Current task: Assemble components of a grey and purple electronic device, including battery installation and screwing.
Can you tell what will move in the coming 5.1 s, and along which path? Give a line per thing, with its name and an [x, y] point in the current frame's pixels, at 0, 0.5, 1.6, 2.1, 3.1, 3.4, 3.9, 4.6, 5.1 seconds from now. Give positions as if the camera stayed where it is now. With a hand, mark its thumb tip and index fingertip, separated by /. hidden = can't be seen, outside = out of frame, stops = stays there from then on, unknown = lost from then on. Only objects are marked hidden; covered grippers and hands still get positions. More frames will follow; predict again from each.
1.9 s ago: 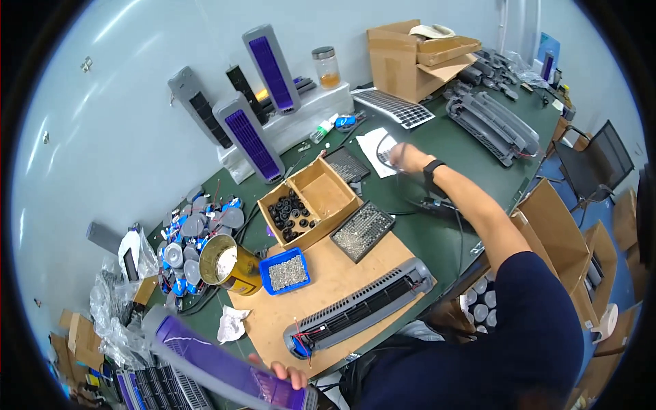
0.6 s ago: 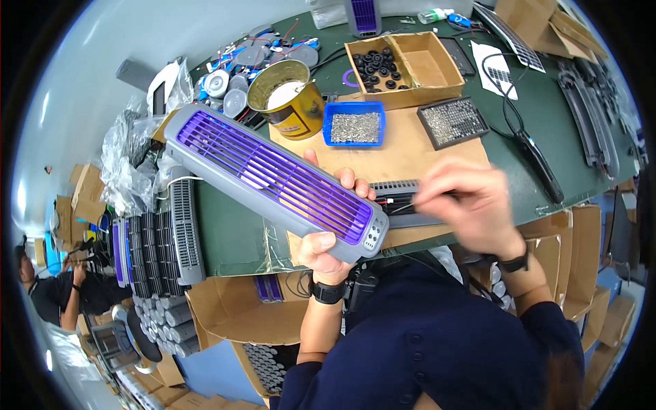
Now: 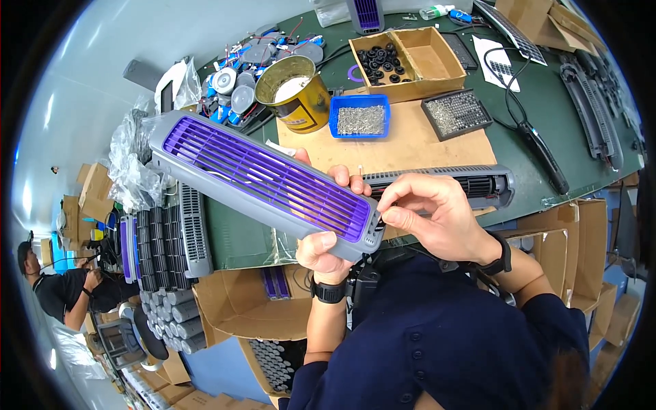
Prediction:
grey front cover with purple grille: [266, 182] [258, 181] [240, 216] [244, 217] [259, 169] [261, 165] [256, 168] [256, 167] [251, 173]
grey rear housing with fan rotor and battery: [436, 187] [436, 187] [436, 187] [425, 196] [436, 188] [438, 184] [437, 177] stops
small black control panel sticker: [377, 221] [372, 238] hidden hidden hidden hidden hidden hidden hidden
left hand: [329, 237]/[310, 153] [332, 244]/[304, 153] [333, 292]/[291, 207] [277, 251]/[271, 198] [313, 200]/[314, 160] [313, 193]/[315, 156] [306, 192]/[315, 158] [306, 195]/[323, 158] [307, 212]/[314, 158]
right hand: [387, 216]/[380, 209] [376, 227]/[374, 226] [342, 256]/[323, 239] [444, 180]/[434, 166] [388, 167]/[382, 161] [386, 171]/[380, 165] [400, 208]/[400, 202] [356, 212]/[339, 208] [360, 205]/[353, 202]

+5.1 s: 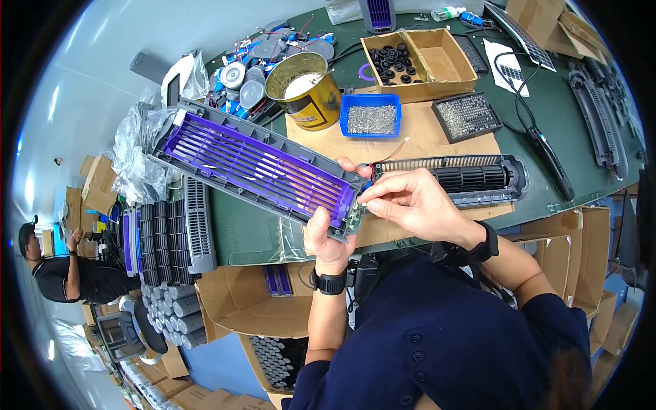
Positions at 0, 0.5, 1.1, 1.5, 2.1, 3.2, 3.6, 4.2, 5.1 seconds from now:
grey front cover with purple grille: [260, 169] [256, 168] [251, 160] [250, 161] [256, 162] [274, 144] [266, 167] [276, 132] [271, 129]
left hand: [317, 211]/[325, 157] [344, 221]/[321, 151] [371, 228]/[335, 150] [375, 231]/[347, 154] [348, 225]/[346, 158] [366, 215]/[344, 192] [331, 219]/[296, 164] [329, 177]/[332, 134] [339, 194]/[334, 142]
right hand: [370, 205]/[363, 202] [370, 204]/[383, 180] [372, 202]/[386, 179] [369, 203]/[382, 175] [379, 200]/[385, 181] [374, 217]/[368, 196] [401, 158]/[395, 154] [376, 179]/[366, 171] [373, 195]/[388, 174]

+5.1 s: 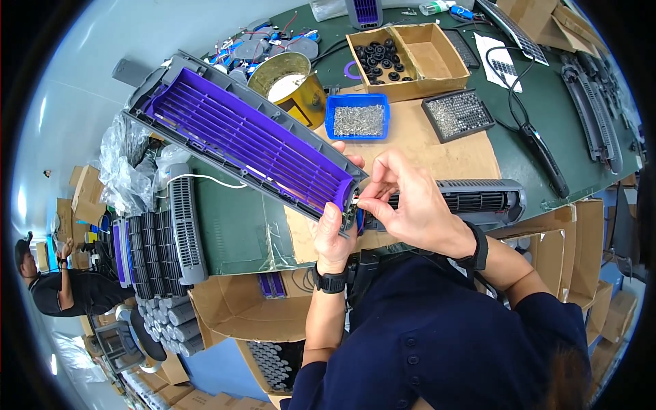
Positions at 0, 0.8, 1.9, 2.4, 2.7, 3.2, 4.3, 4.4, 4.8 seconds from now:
grey front cover with purple grille: [252, 139] [253, 130] [277, 135] [270, 146] [267, 146] [258, 142] [262, 152] [265, 154] [267, 109]
left hand: [326, 207]/[320, 148] [357, 219]/[329, 149] [290, 190]/[322, 134] [284, 202]/[315, 144] [289, 205]/[314, 145] [308, 219]/[322, 146] [282, 210]/[314, 146] [277, 211]/[310, 147] [371, 218]/[310, 142]
right hand: [362, 203]/[378, 181] [367, 202]/[370, 186] [367, 242]/[359, 235] [360, 203]/[348, 197] [358, 222]/[351, 210] [358, 219]/[356, 198] [354, 217]/[354, 200] [359, 218]/[351, 203] [360, 206]/[340, 128]

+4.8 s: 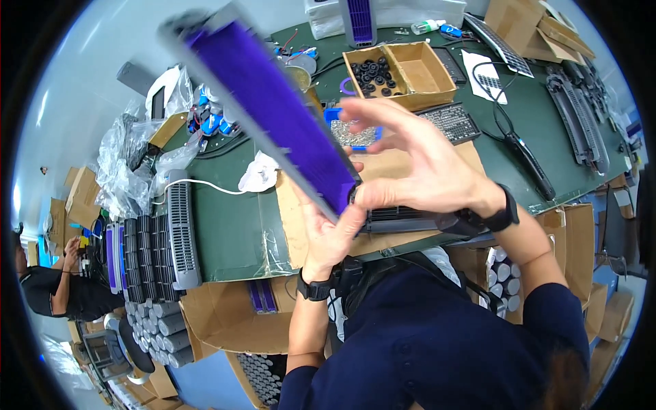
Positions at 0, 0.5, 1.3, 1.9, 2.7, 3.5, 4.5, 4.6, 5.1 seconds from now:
grey front cover with purple grille: [275, 113] [446, 87] [288, 66] outside hidden [263, 77] [315, 106] [319, 107] [396, 138]
grey rear housing with fan rotor and battery: [420, 217] [444, 214] [366, 240] [481, 235] [470, 202] [363, 218] [390, 222] [389, 221] [386, 199]
small black control panel sticker: hidden hidden hidden hidden hidden hidden [312, 206] [311, 203] [331, 180]
left hand: [369, 214]/[312, 146] [373, 239]/[358, 140] [269, 259]/[258, 174] [443, 286]/[421, 186] [213, 224]/[197, 221] [322, 237]/[268, 181] [327, 228]/[326, 181] [334, 233]/[328, 181] [344, 223]/[308, 170]
right hand: [359, 201]/[341, 131] [379, 209]/[379, 106] [244, 134]/[278, 101] unknown

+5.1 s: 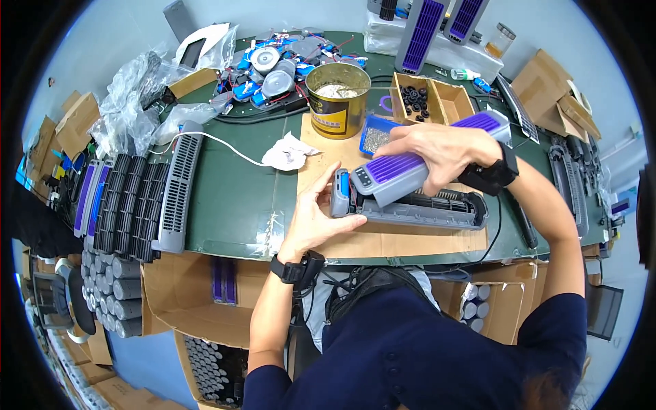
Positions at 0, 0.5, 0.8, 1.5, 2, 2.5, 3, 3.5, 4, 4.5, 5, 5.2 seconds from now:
grey front cover with purple grille: [433, 159] [412, 180] [411, 180] [388, 197] [371, 244] [220, 266] [182, 253] [188, 253] [189, 253] [191, 248] stops
grey rear housing with fan rotor and battery: [412, 208] [401, 201] [400, 203] [385, 218] [373, 212] [214, 220] [175, 231] [181, 230] [181, 230] [180, 226] stops
white charging cable: [217, 140] [217, 140] [217, 140] [217, 140] [217, 140] [217, 140] [210, 126] [204, 141] [203, 144] [190, 150] stops
small black control panel sticker: [363, 178] [364, 160] [356, 165] [335, 177] [232, 228] [114, 299] [115, 300] [123, 294] [125, 293] [133, 286] stops
left hand: [364, 222]/[338, 164] [370, 209]/[330, 152] [368, 209]/[329, 149] [339, 188]/[317, 158] [326, 241]/[305, 182] [248, 284]/[190, 198] [182, 250]/[169, 235] [189, 247]/[176, 232] [189, 246]/[178, 233] [200, 241]/[172, 232] stops
right hand: [431, 187]/[381, 154] [407, 216]/[371, 151] [406, 216]/[369, 147] [377, 244]/[367, 154] [431, 260]/[414, 209] [317, 266]/[286, 201] [257, 151]/[263, 149] [248, 177]/[250, 173] [247, 187]/[248, 183] stops

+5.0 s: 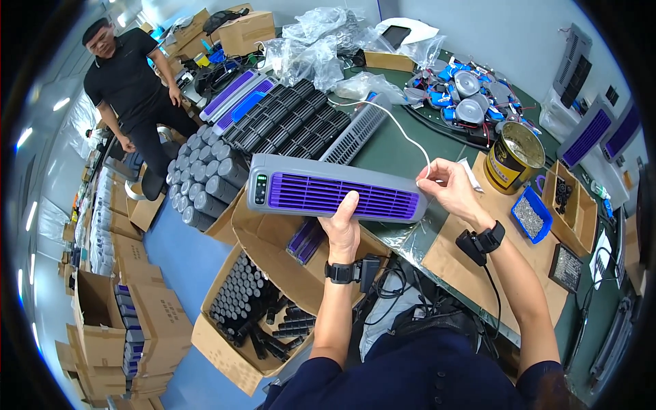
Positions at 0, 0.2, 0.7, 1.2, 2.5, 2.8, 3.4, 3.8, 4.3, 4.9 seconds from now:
grey front cover with purple grille: [338, 195] [338, 195] [339, 196] [339, 195] [395, 223] [460, 237] [484, 243] [487, 239] [506, 235] [504, 232]
grey rear housing with fan rotor and battery: [338, 170] [338, 171] [339, 171] [339, 170] [406, 194] [471, 209] [497, 222] [500, 217] [487, 249] [485, 246]
small black control panel sticker: [260, 189] [259, 189] [259, 190] [260, 189] [300, 194] [384, 200] [433, 202] [438, 199] [492, 183] [490, 178]
left hand: [352, 194]/[330, 173] [351, 195]/[329, 173] [351, 195]/[329, 173] [351, 195]/[329, 174] [417, 228]/[394, 180] [452, 226]/[412, 161] [481, 225]/[432, 169] [484, 218]/[436, 167] [507, 234]/[458, 180] [505, 225]/[457, 173]
right hand: [420, 183]/[421, 181] [419, 182]/[421, 180] [419, 182]/[421, 180] [418, 183]/[420, 180] [475, 223]/[462, 214] [519, 257]/[509, 245] [531, 270]/[521, 259] [533, 269]/[523, 258] [543, 262]/[530, 256] [545, 260]/[531, 252]

